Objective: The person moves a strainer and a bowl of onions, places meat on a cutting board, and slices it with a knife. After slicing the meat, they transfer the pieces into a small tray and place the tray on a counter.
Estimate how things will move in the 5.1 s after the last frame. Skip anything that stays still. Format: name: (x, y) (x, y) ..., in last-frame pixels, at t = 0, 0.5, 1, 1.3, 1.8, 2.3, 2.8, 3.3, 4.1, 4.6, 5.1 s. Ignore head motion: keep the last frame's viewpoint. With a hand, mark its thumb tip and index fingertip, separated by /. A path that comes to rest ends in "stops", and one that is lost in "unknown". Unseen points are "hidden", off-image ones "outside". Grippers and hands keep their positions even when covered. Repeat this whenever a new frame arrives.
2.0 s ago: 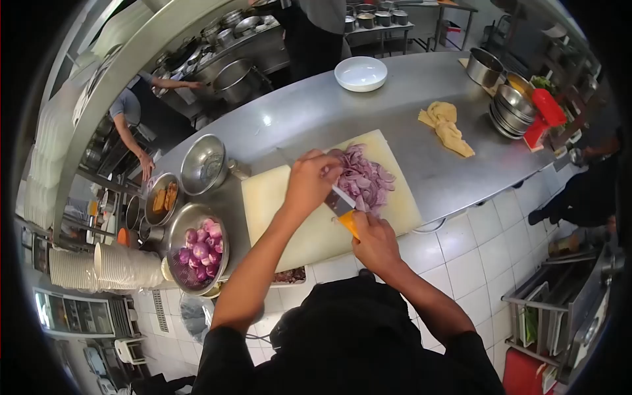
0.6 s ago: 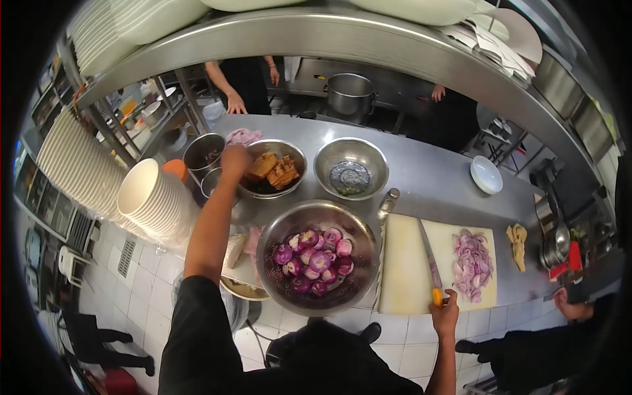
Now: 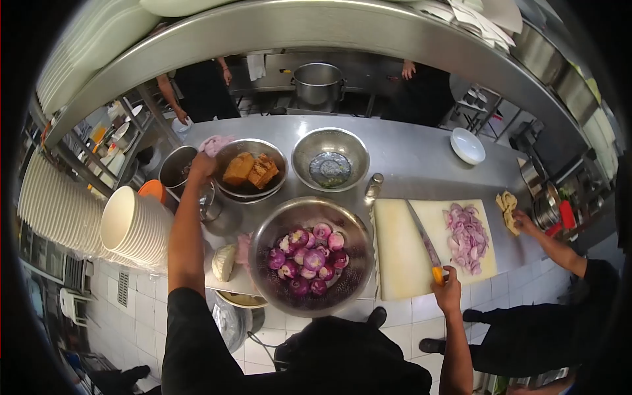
knife with yellow handle: (430, 247) (430, 247) (441, 242) (455, 253) (465, 262) (459, 280) (463, 282) (466, 271) (450, 259) (447, 257) (456, 267)
small metal strainer: (249, 168) (251, 144) (398, 226) (430, 232) (431, 225) (438, 215) (432, 192) (326, 149) (262, 171) stops
large chunk of fried pork: (263, 172) (267, 145) (404, 228) (426, 238) (425, 234) (420, 247) stops
small chunk of fried pork: (239, 168) (237, 143) (380, 213) (419, 217) (421, 210) (425, 221) (420, 217) stops
left hand: (214, 162)/(213, 163) (202, 146)/(202, 143) (364, 208)/(359, 198) (416, 214)/(419, 201) (426, 204)/(431, 189) (434, 196)/(443, 184) (435, 179)/(441, 168) (291, 177)/(283, 174) (342, 133)/(338, 123) outside unknown
right hand: (434, 285)/(445, 268) (437, 284)/(442, 268) (445, 274)/(448, 258) (457, 282)/(458, 268) (476, 292)/(476, 280) (475, 308)/(474, 297) (482, 313)/(479, 305) (479, 302)/(475, 296) (454, 287)/(451, 282) (451, 292)/(454, 281) (460, 297)/(463, 286)

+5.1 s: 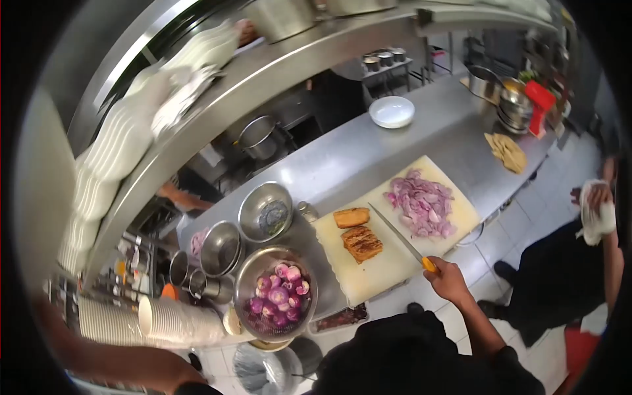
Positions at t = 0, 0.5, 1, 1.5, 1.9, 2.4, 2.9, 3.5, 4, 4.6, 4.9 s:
small white square dish: (44, 188) (355, 158) (364, 166) stops
small white square dish: (65, 188) (65, 188) (65, 188) (65, 188) (74, 176) (67, 169) (63, 285) (323, 175) (329, 186) stops

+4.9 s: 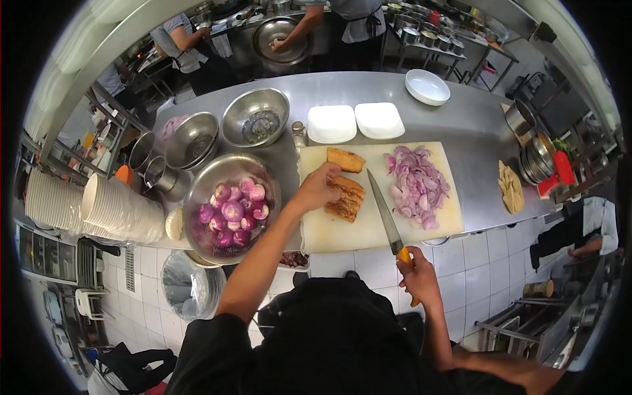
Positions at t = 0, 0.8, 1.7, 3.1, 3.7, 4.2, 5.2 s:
knife with yellow handle: (390, 225) (393, 254) (367, 222) (372, 246) (363, 243) (366, 251) (365, 217)
large chunk of fried pork: (345, 198) (340, 210) (341, 214) (341, 210) (342, 209) (337, 210) (333, 213)
left hand: (341, 195)/(338, 171) (331, 229)/(317, 198) (331, 217)/(325, 203) (329, 212)/(322, 198) (328, 210)/(321, 197) (325, 214)/(315, 198) (197, 217)/(195, 206)
right hand: (399, 263)/(405, 252) (411, 293)/(417, 277) (389, 239)/(400, 237) (387, 271)/(398, 262) (374, 273)/(384, 261) (379, 284)/(386, 272) (381, 266)/(383, 255)

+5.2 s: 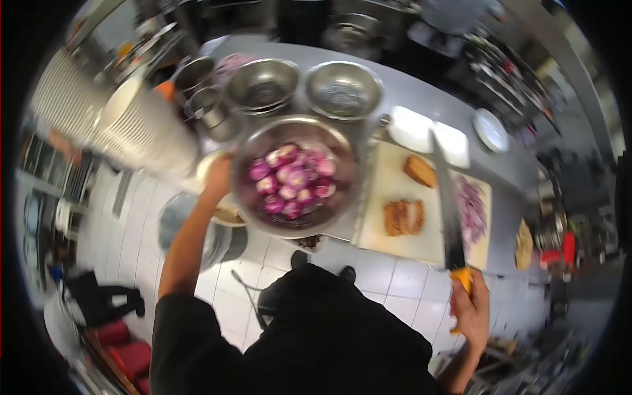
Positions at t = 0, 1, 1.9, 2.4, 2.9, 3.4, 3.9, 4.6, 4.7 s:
knife with yellow handle: (452, 237) (422, 187) (193, 154) (385, 225) (452, 259) (438, 267) (445, 263) (441, 258) (441, 258)
pink cloth: hidden (198, 132) (222, 160) (199, 112) (226, 137) stops
left hand: (240, 168)/(241, 155) (178, 130)/(180, 126) (207, 165)/(186, 161) (193, 112)/(180, 113) (317, 157)/(305, 135) (394, 224)/(390, 201) stops
right hand: (455, 283)/(455, 274) (415, 247)/(432, 236) (256, 227)/(263, 203) (405, 289)/(422, 275) (451, 312)/(460, 296) (452, 305)/(457, 289) (462, 290)/(465, 278) (459, 283)/(462, 276) (459, 284)/(462, 278)

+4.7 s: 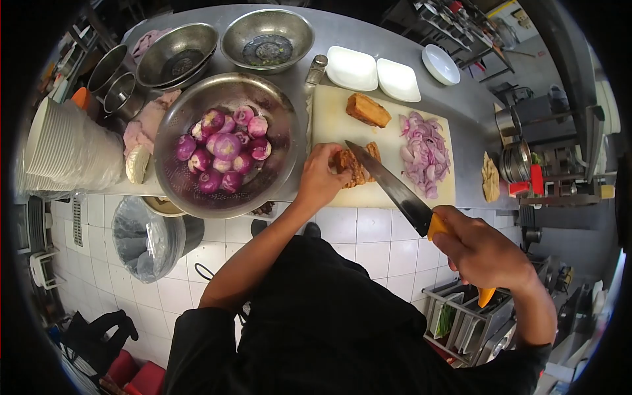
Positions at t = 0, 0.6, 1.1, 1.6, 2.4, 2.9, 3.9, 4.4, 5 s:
knife with yellow handle: (413, 209) (370, 173) (370, 182) (380, 203) (380, 215) (369, 205) (418, 239) (408, 229) (434, 229)
large chunk of fried pork: (358, 165) (358, 165) (359, 165) (361, 164) (361, 163) (360, 163) (361, 163) (373, 158) (383, 157)
pale slice of pork: hidden hidden hidden hidden hidden hidden (349, 168) (364, 159) (363, 170)
left hand: (348, 171)/(339, 150) (348, 172)/(341, 151) (347, 171)/(342, 150) (347, 172)/(340, 150) (344, 170)/(340, 149) (346, 173)/(339, 149) (343, 174)/(339, 146) (369, 174)/(354, 146) (359, 183)/(353, 137)
right hand: (442, 238)/(442, 229) (382, 201)/(387, 183) (380, 213)/(387, 206) (393, 239)/(396, 228) (391, 255)/(399, 243) (375, 248)/(383, 231) (424, 280)/(430, 265) (411, 261)/(413, 253) (432, 264)/(434, 254)

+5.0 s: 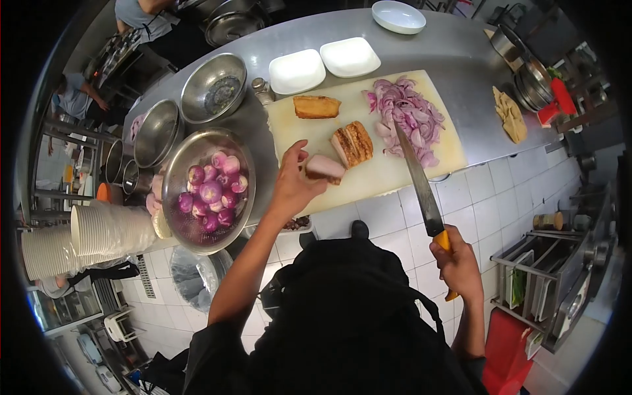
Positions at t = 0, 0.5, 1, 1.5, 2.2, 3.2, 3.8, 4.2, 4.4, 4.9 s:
knife with yellow handle: (429, 205) (384, 205) (308, 176) (321, 192) (314, 177) (308, 179) (373, 191) (358, 193) (340, 181) (344, 187)
pale slice of pork: (325, 169) (313, 174) (308, 177) (308, 177) (307, 175) (309, 172) (323, 169) (312, 172) stops
left hand: (324, 183)/(303, 141) (312, 190)/(300, 157) (307, 197)/(294, 172) (307, 192)/(298, 171) (307, 193)/(296, 172) (303, 193)/(294, 177) (329, 180)/(319, 150) (314, 196)/(295, 166) (308, 190)/(294, 165) (307, 193)/(305, 176)
right hand: (435, 248)/(438, 235) (403, 252)/(407, 232) (324, 213)/(329, 200) (339, 232)/(345, 217) (329, 212)/(337, 199) (321, 214)/(329, 204) (381, 233)/(390, 219) (376, 236)/(382, 219) (359, 223)/(363, 206) (366, 230)/(370, 214)

